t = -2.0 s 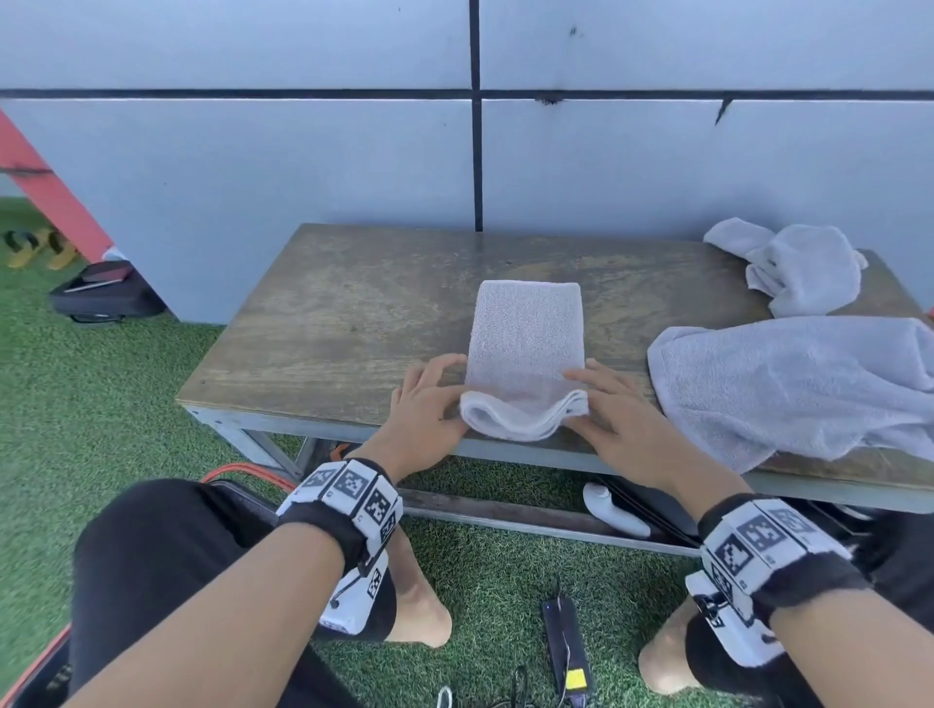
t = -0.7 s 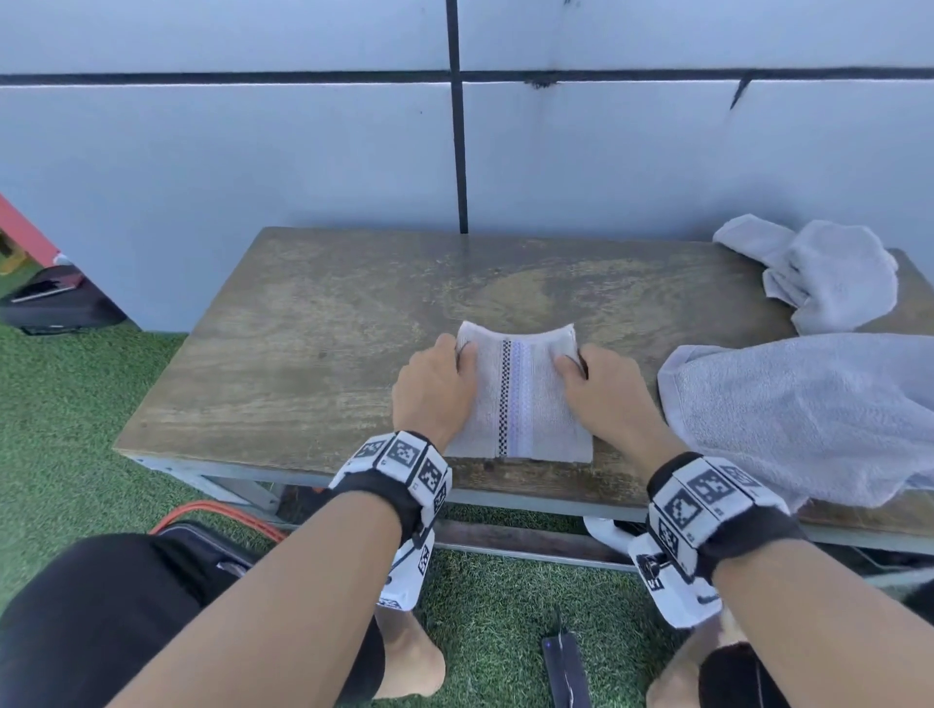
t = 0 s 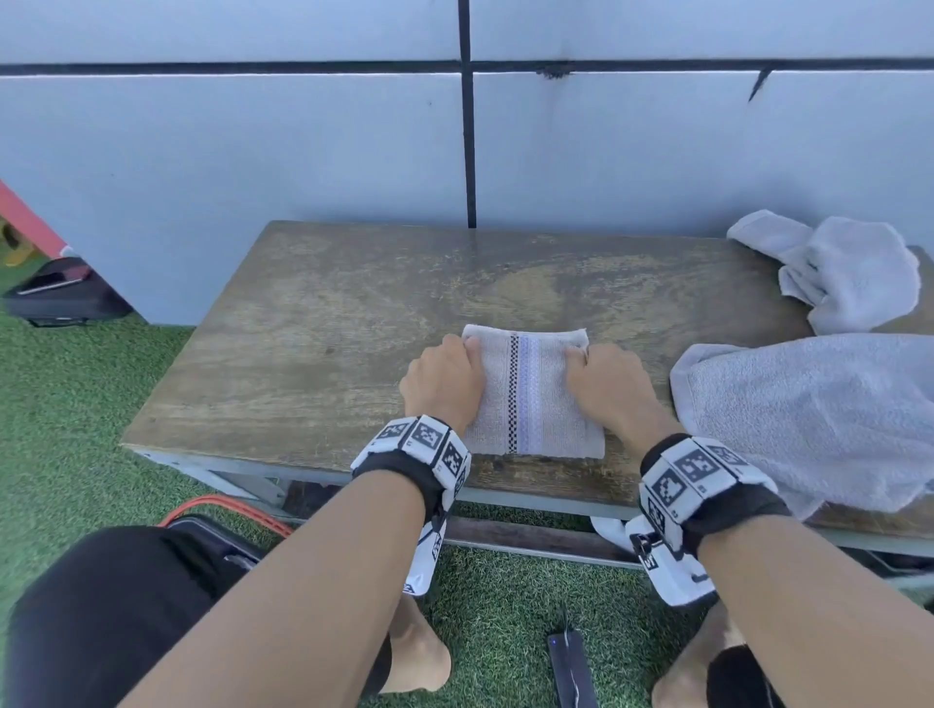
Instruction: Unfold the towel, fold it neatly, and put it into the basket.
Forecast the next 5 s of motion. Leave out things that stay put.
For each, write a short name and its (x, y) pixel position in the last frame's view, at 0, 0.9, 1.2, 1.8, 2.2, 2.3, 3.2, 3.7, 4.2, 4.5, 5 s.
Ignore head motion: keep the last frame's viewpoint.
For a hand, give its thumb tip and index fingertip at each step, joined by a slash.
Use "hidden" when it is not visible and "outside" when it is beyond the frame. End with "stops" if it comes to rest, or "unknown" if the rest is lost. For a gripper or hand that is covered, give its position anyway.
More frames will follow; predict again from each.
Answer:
white towel with checkered stripe: (528, 393) (514, 383) (505, 401) (501, 418) (505, 425) (509, 428) (399, 419) hidden outside outside outside
left hand: (470, 332)/(459, 362) (534, 423)/(500, 360) (506, 408)/(492, 360) (474, 408)/(442, 364) (464, 406)/(441, 370) (460, 407)/(443, 370) (404, 368)/(388, 375) outside outside outside outside
right hand: (575, 345)/(586, 380) (515, 393)/(501, 361) (518, 390)/(518, 347) (528, 388)/(543, 345) (530, 402)/(555, 354) (530, 405)/(558, 357) (471, 358)/(491, 361) outside (101, 696)/(122, 623) (163, 667)/(156, 662) (163, 705)/(166, 688)

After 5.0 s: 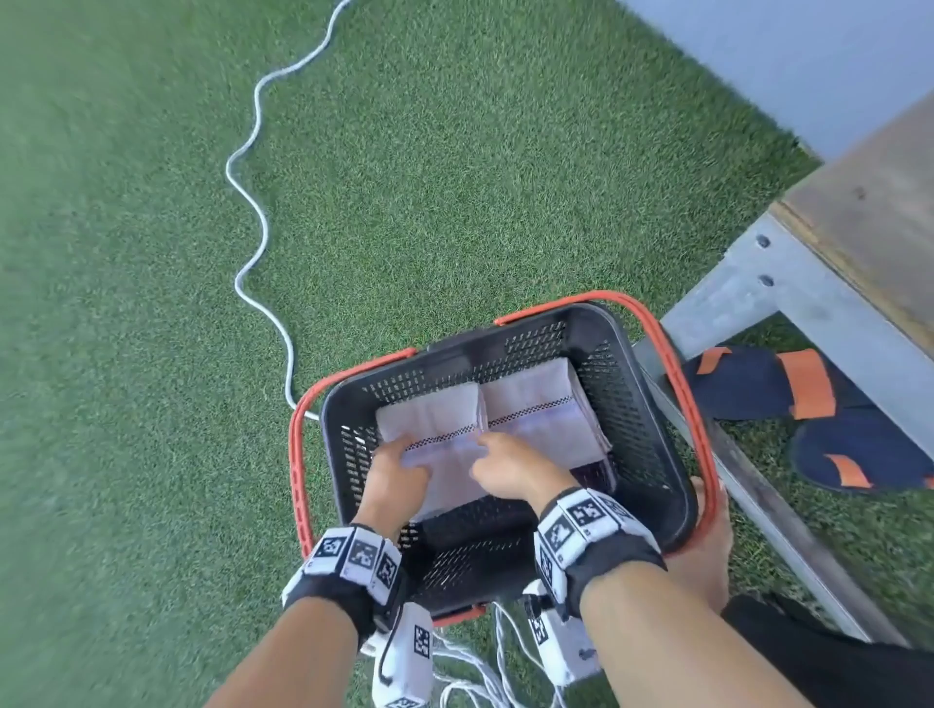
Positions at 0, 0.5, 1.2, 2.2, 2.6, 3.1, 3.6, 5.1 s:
white towel with checkered stripe: (438, 450) (446, 458) outside hidden hidden hidden hidden hidden
left hand: (415, 469)/(408, 435) (420, 451)/(406, 416) unknown
right hand: (479, 464)/(473, 437) (476, 436)/(474, 432) unknown

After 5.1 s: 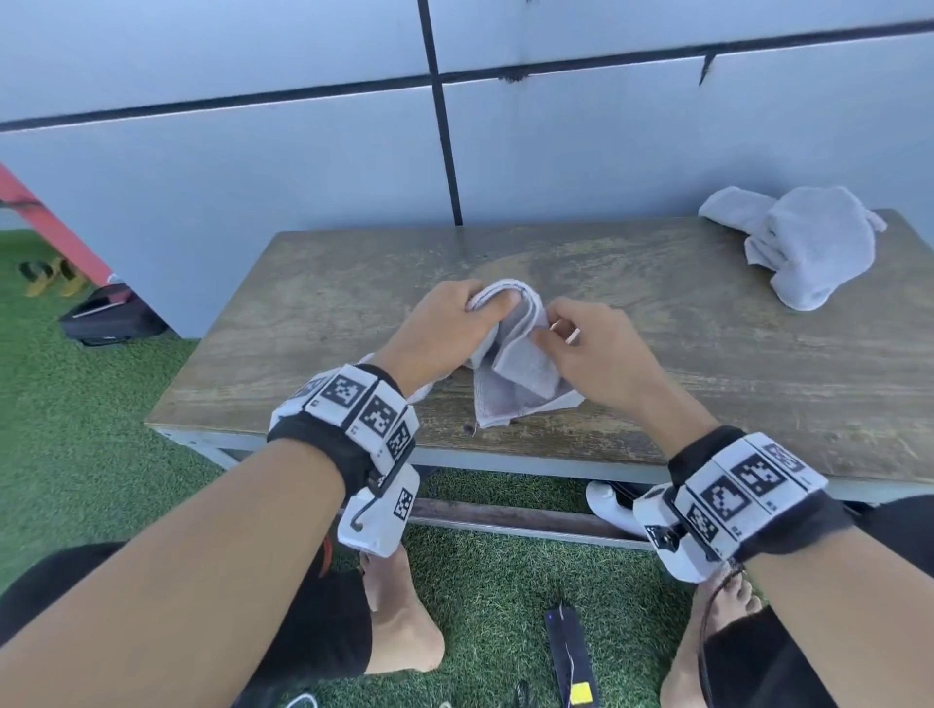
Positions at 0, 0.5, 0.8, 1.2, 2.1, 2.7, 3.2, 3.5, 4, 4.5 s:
white towel with checkered stripe: (514, 358) (501, 355) (491, 343) (481, 323) (477, 337) (482, 360) (466, 358) (448, 355) (430, 358) (461, 268)
left hand: (514, 292)/(482, 324) (504, 335)/(505, 354) (445, 279)/(453, 305) (349, 253)/(352, 250) (418, 282)/(417, 296) (500, 327)/(462, 341) (412, 354)/(398, 372) (378, 321)/(366, 331) (383, 381)/(364, 406) (435, 278)/(437, 287)
right hand: (536, 328)/(548, 343) (478, 388)/(496, 328) (573, 331)/(548, 328) (659, 267)/(640, 271) (584, 339)/(590, 357) (563, 343)/(561, 352) (599, 328)/(572, 329) (592, 305)/(585, 311) (500, 337)/(502, 351) (475, 271)/(476, 284)

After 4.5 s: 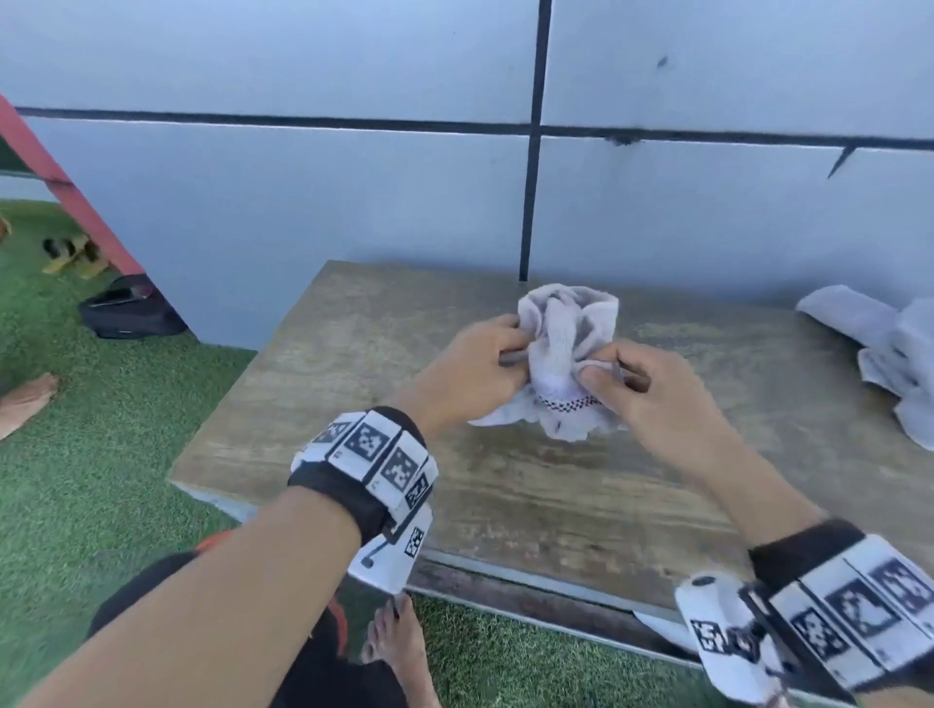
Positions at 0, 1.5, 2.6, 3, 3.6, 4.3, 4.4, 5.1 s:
white towel with checkered stripe: (562, 362) (585, 191) (628, 470) (604, 556) (573, 456) (569, 464) (574, 460) (607, 494)
left hand: (528, 365)/(524, 372) (475, 115)/(481, 137) (438, 434)/(452, 441) (431, 454)/(449, 456) (464, 317)/(461, 323) (486, 336)/(480, 317) (529, 334)/(526, 316) (658, 391)/(655, 383)
right hand: (583, 372)/(584, 388) (744, 151)/(737, 168) (894, 530)/(868, 526) (847, 515)/(840, 528) (697, 327)/(700, 341) (664, 351)/(666, 351) (655, 341)/(662, 341) (679, 389)/(677, 393)

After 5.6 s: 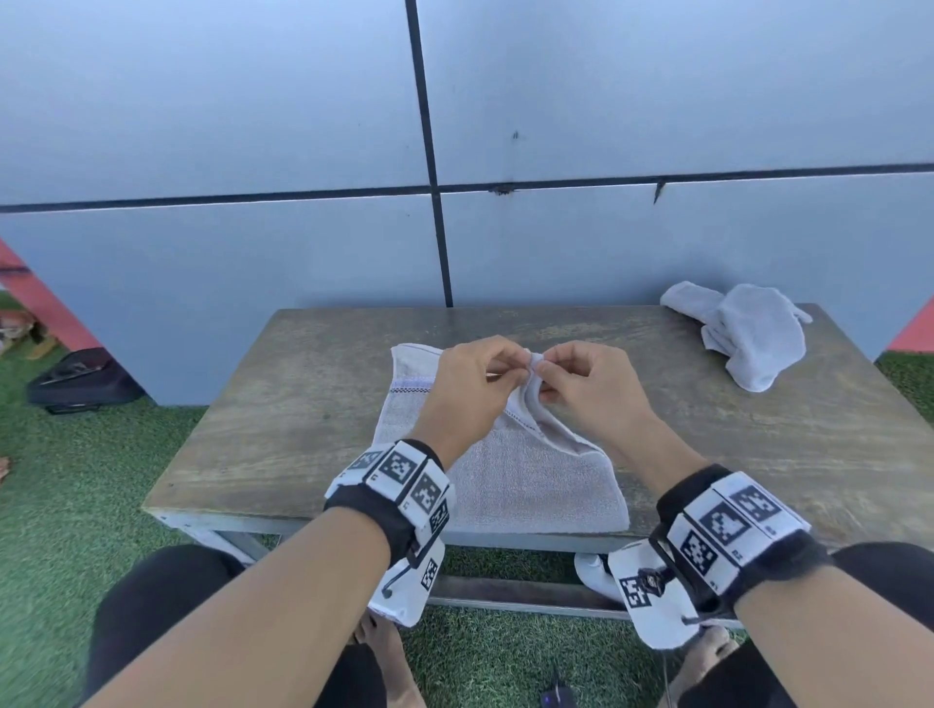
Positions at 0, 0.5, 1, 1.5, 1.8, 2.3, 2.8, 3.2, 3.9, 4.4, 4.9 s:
white towel with checkered stripe: (508, 453) (511, 453) (514, 456) (517, 458) (515, 458) (513, 460) (515, 448) (525, 398) (489, 213) (509, 443) (507, 431)
left hand: (521, 375)/(530, 366) (532, 369)/(529, 368) (543, 361)/(538, 361) (548, 366)/(538, 369) (546, 369)/(538, 373) (553, 372)/(537, 373) (494, 381)/(465, 391) (408, 322)/(402, 330) (357, 143)/(357, 137) (392, 453)/(395, 447) (402, 394)/(396, 400)
right hand: (537, 364)/(536, 370) (553, 360)/(550, 366) (558, 364)/(547, 363) (543, 365)/(544, 368) (542, 363)/(540, 369) (547, 368)/(544, 372) (603, 303)/(595, 309) (654, 243)/(645, 252) (670, 122)/(659, 134) (640, 413)/(651, 436) (609, 369)/(609, 383)

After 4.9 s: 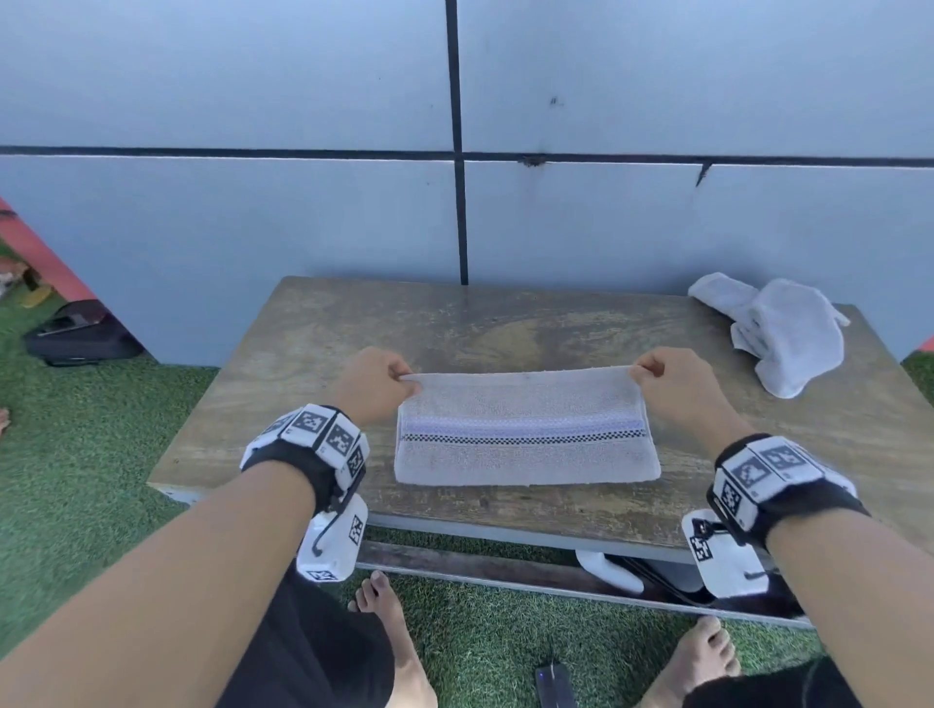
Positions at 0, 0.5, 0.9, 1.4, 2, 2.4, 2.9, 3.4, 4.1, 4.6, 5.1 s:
white towel with checkered stripe: (525, 428) (524, 429) (530, 451) (548, 313) (540, 410) (536, 411) (534, 413) (529, 410) (529, 410) (533, 419) (533, 434)
left hand: (418, 382)/(412, 388) (423, 381)/(420, 373) (426, 401)/(419, 398) (427, 328)/(424, 318) (431, 429)/(410, 442) (425, 430)/(412, 446) (424, 413)/(407, 417) (520, 405)/(515, 371) (473, 390)/(466, 360) (472, 406)/(457, 375) (487, 449)/(442, 428)
right hand: (637, 369)/(636, 383) (610, 376)/(612, 369) (623, 400)/(626, 404) (681, 330)/(681, 322) (661, 433)/(675, 453) (651, 425)/(671, 454) (642, 433)/(672, 446) (529, 407)/(534, 371) (569, 396)/(583, 363) (599, 407)/(617, 375) (578, 439)/(579, 434)

